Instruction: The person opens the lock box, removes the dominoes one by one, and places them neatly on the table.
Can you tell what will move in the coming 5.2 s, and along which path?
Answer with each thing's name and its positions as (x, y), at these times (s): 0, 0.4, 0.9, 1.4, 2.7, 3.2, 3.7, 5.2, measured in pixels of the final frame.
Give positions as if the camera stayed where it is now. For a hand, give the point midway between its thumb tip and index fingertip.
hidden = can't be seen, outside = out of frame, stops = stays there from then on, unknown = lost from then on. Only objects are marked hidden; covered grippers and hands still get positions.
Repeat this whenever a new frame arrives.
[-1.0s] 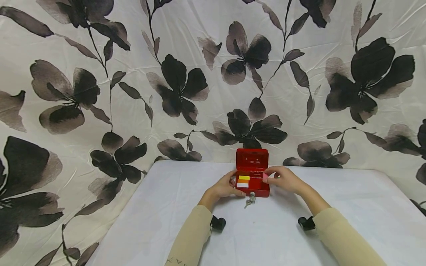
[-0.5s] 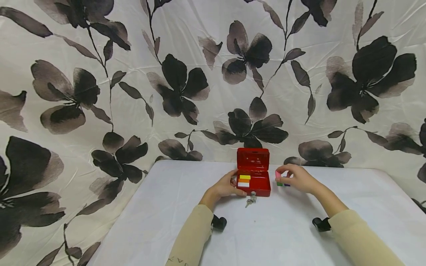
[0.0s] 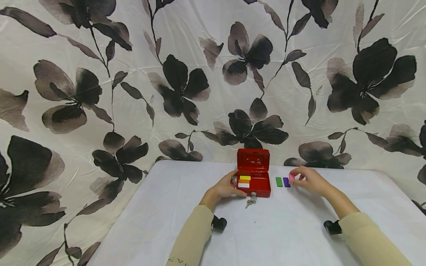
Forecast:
right hand: (282, 178) (285, 180) (284, 182) (284, 182) (289, 178) (283, 176) (264, 179) (246, 180)

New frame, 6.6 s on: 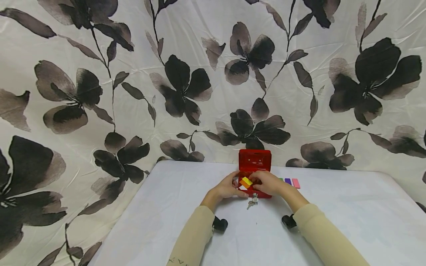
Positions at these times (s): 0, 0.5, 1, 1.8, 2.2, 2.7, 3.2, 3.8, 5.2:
yellow domino: (247, 181) (247, 181) (248, 181) (249, 182) (251, 183) (252, 183) (253, 184) (253, 181) (270, 177)
right hand: (244, 183) (242, 182) (241, 182) (242, 184) (245, 184) (245, 186) (246, 186) (245, 183) (261, 178)

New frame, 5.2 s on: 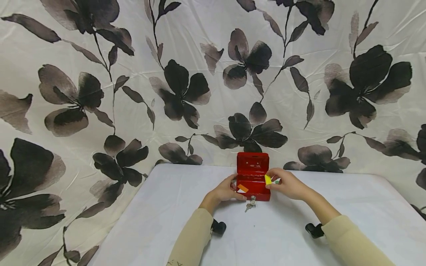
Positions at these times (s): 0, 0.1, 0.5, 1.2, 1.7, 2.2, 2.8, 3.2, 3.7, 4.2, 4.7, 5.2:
yellow domino: (268, 180) (271, 180) (283, 181) (296, 183) (302, 185) stops
right hand: (259, 180) (262, 181) (273, 182) (287, 183) (293, 185) (292, 185) (291, 185) (293, 186) (294, 184) (289, 184) (275, 185) (258, 185)

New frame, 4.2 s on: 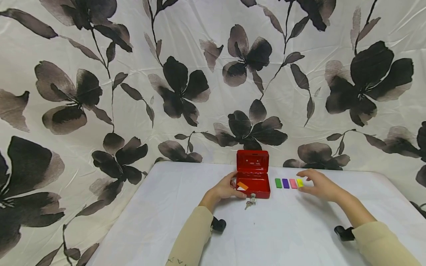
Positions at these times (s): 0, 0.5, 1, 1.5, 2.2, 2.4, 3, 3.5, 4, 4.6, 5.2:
right hand: (289, 182) (275, 183) (257, 182) (246, 179) (238, 183) (237, 184) (236, 184) (238, 184) (238, 185) (238, 183) (238, 179)

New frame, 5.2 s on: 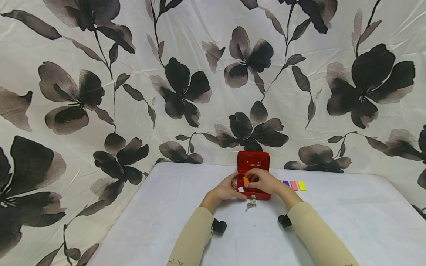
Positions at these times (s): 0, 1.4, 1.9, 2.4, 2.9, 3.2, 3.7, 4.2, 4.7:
orange domino: (246, 181) (268, 177) (285, 180) (304, 183) (310, 184) stops
right hand: (239, 181) (260, 176) (276, 179) (293, 183) (301, 185) (300, 185) (299, 185) (299, 185) (305, 185)

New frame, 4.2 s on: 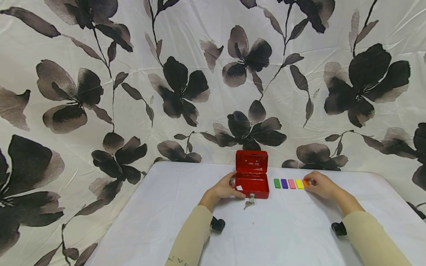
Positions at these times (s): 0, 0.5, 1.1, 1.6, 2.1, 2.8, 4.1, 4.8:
right hand: (297, 184) (303, 184) (289, 181) (269, 180) (248, 182) (238, 185) (234, 183) (233, 184)

